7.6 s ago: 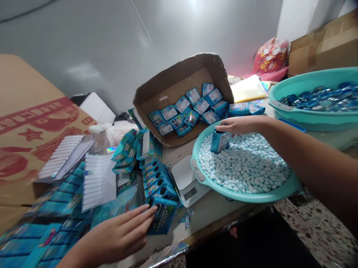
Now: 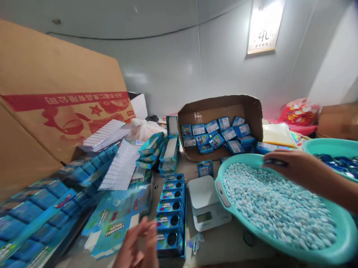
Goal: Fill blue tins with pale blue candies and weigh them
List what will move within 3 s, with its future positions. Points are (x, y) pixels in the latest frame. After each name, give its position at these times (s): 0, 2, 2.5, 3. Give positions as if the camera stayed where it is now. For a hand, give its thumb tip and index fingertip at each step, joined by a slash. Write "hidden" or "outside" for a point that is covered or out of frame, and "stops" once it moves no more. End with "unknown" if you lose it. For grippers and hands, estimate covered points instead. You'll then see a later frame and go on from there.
handful of round blue lids: (274, 162) hidden hidden (210, 195)

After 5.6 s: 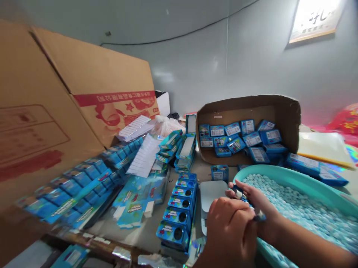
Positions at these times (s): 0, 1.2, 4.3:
left hand: (251, 219)/(257, 217) (185, 190)/(186, 184) (186, 197)/(190, 195)

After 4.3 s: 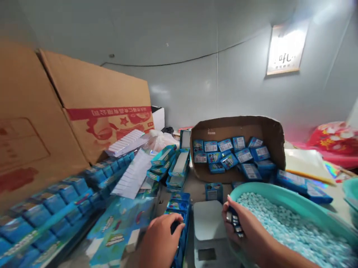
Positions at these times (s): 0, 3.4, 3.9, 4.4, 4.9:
handful of round blue lids: (235, 222) hidden hidden (233, 209) (232, 212)

